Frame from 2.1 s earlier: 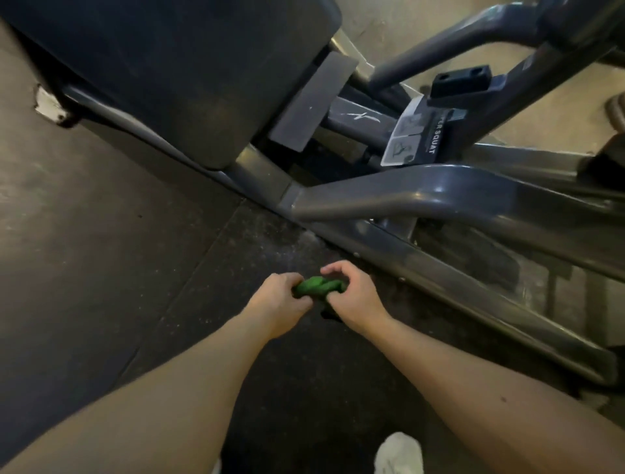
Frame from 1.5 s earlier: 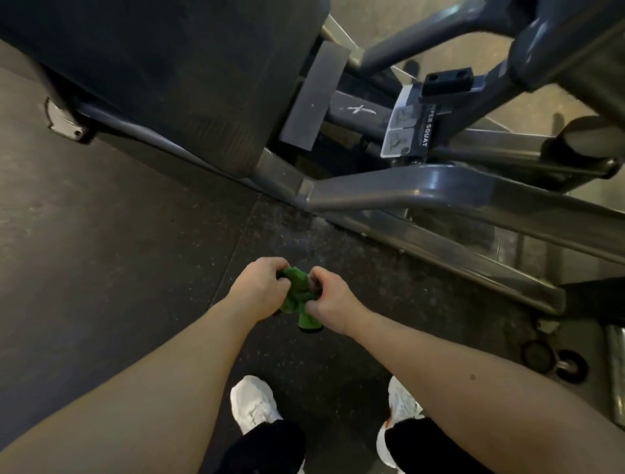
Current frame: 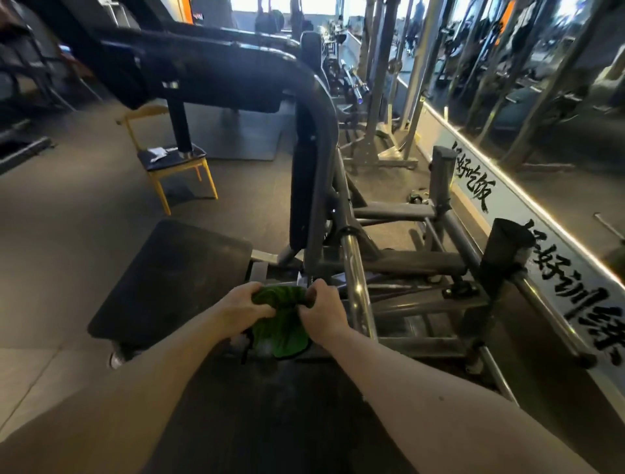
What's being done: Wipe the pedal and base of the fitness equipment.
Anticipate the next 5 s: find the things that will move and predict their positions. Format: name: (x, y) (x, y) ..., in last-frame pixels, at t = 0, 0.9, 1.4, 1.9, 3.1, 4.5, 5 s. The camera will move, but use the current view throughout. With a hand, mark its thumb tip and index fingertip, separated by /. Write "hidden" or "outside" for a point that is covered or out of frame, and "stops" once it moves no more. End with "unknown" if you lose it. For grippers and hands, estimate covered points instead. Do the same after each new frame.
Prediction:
green cleaning cloth: (279, 320) (365, 259) (365, 300) (358, 292) (366, 298) (376, 344) (371, 331)
left hand: (275, 312)/(276, 299) (352, 260)/(356, 255) (355, 291)/(359, 283) (354, 292)/(352, 281) (358, 313)/(354, 311) (381, 401)/(379, 397) (379, 405)/(370, 404)
right hand: (299, 306)/(304, 295) (376, 247)/(374, 244) (356, 312)/(357, 303) (359, 300)/(357, 293) (373, 302)/(364, 296) (371, 341)/(354, 344) (373, 326)/(364, 328)

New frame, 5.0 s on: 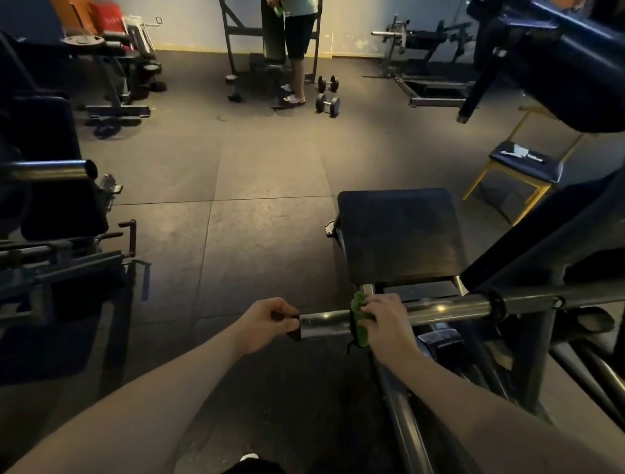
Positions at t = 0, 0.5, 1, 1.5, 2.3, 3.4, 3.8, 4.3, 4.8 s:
green cleaning cloth: (360, 320) (338, 317) (309, 312) (312, 326) (377, 328) (424, 296) (402, 297) (411, 304) (425, 310)
left hand: (294, 322)/(295, 317) (295, 323)/(293, 318) (293, 324)/(292, 319) (293, 324)/(292, 320) (310, 320)/(311, 313) (363, 311)/(365, 308) (384, 313)/(384, 310) (384, 312)/(388, 308) (392, 308)/(390, 305)
right hand: (366, 321)/(361, 312) (336, 299)/(338, 302) (312, 317)/(310, 313) (311, 342)/(308, 337) (389, 311)/(394, 309) (436, 302)/(427, 298) (411, 304)/(402, 302) (423, 305)/(413, 300) (413, 322)/(413, 316)

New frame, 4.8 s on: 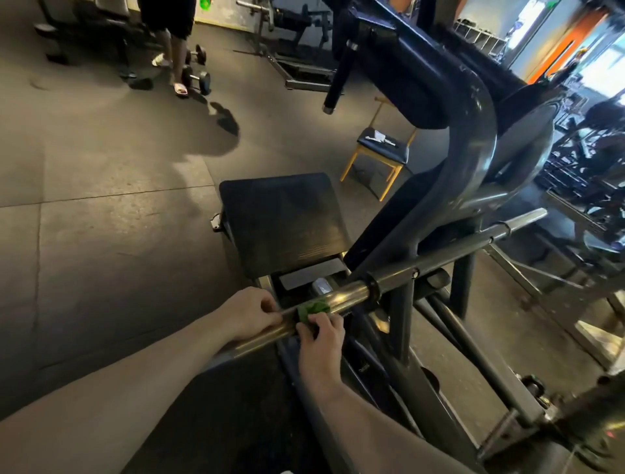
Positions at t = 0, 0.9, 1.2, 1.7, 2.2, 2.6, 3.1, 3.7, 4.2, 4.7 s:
green cleaning cloth: (313, 311) (326, 299) (346, 325) (370, 283) (358, 273) (353, 284) (354, 269) (424, 274) (397, 271) (392, 267)
left hand: (281, 317)/(279, 314) (287, 315)/(289, 316) (347, 301)/(342, 305) (372, 269)/(370, 269) (365, 281)/(361, 272) (356, 292)/(355, 285) (372, 272)/(366, 269) (381, 270)/(378, 267) (376, 279)/(378, 271) (378, 279)/(380, 270)
right hand: (303, 326)/(303, 320) (320, 305)/(321, 302) (357, 307)/(351, 303) (392, 283)/(386, 273) (377, 280)/(376, 269) (377, 283)/(376, 271) (385, 279)/(379, 269) (423, 275)/(425, 272) (388, 275)/(392, 277) (390, 278)/(389, 270)

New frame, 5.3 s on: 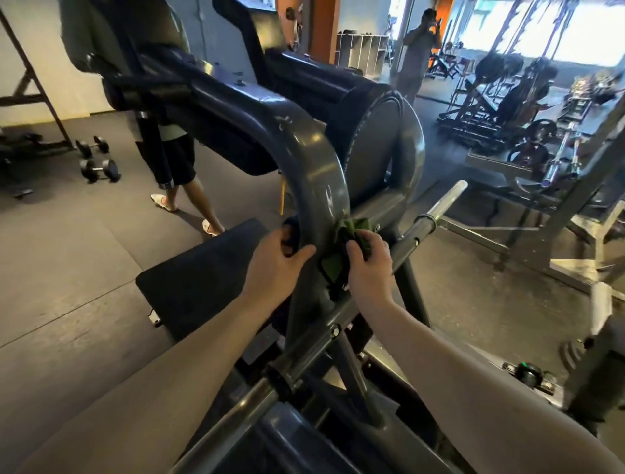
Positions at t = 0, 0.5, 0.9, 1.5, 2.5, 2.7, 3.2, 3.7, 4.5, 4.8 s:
green cleaning cloth: (344, 249) (340, 252) (328, 276) (342, 229) (336, 201) (334, 189) (325, 163) (326, 201) (339, 154) (332, 179)
left hand: (313, 246)/(300, 234) (318, 227)/(306, 222) (318, 228)/(308, 222) (318, 230)/(308, 222) (319, 231)/(309, 223) (318, 233)/(310, 228) (319, 231)/(310, 226) (317, 231)/(308, 226) (298, 172)/(279, 162) (298, 173)/(279, 163)
right hand: (350, 241)/(353, 233) (342, 242)/(352, 230) (333, 269)/(333, 266) (343, 231)/(344, 232) (339, 214)/(340, 211) (337, 203)/(339, 201) (329, 182)/(330, 180) (331, 218)/(332, 215) (343, 157)/(341, 157) (333, 192)/(332, 192)

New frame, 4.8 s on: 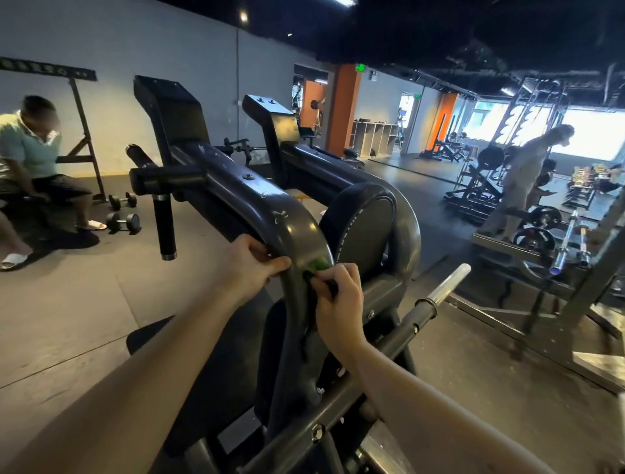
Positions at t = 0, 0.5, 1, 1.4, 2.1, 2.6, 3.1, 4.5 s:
green cleaning cloth: (318, 271) (305, 233) (307, 178) (300, 211) (287, 231) (312, 263) (314, 269) (49, 326)
left hand: (287, 263)/(270, 251) (288, 240)/(270, 206) (298, 168)/(300, 161) (303, 189)/(292, 183) (270, 208)/(280, 202) (278, 228)/(277, 204) (279, 229)/(277, 204) (10, 301)/(35, 291)
right hand: (319, 283)/(317, 284) (310, 239)/(303, 225) (319, 163)/(319, 158) (319, 211)/(317, 193) (285, 240)/(289, 223) (321, 270)/(315, 263) (322, 278)/(309, 277) (109, 288)/(104, 280)

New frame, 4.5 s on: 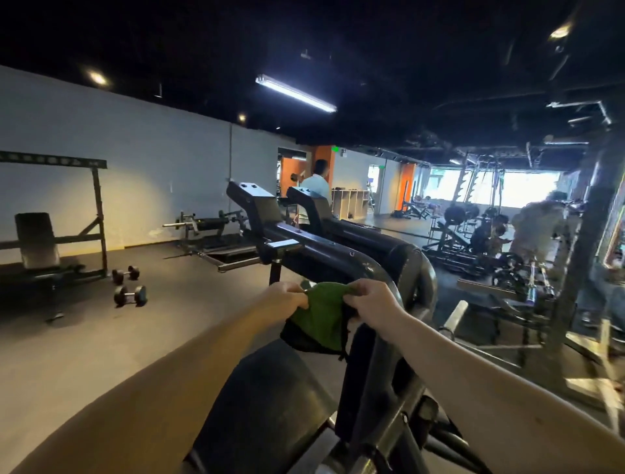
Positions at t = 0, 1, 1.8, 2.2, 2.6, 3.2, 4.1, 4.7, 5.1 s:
green cleaning cloth: (320, 317) (303, 303) (311, 277) (312, 258) (351, 260) (387, 279) (357, 253) (351, 247) (347, 245)
left hand: (307, 305)/(309, 302) (296, 298)/(304, 294) (317, 256)/(321, 257) (322, 244)/(324, 246) (347, 242)/(354, 242) (358, 261)/(363, 254) (334, 252)/(336, 245) stops
right hand: (346, 297)/(342, 294) (315, 287)/(316, 286) (327, 271)/(333, 262) (323, 258)/(319, 258) (361, 253)/(370, 250) (386, 284)/(386, 280) (357, 258)/(361, 257) (357, 250)/(354, 249) (352, 246)/(350, 246)

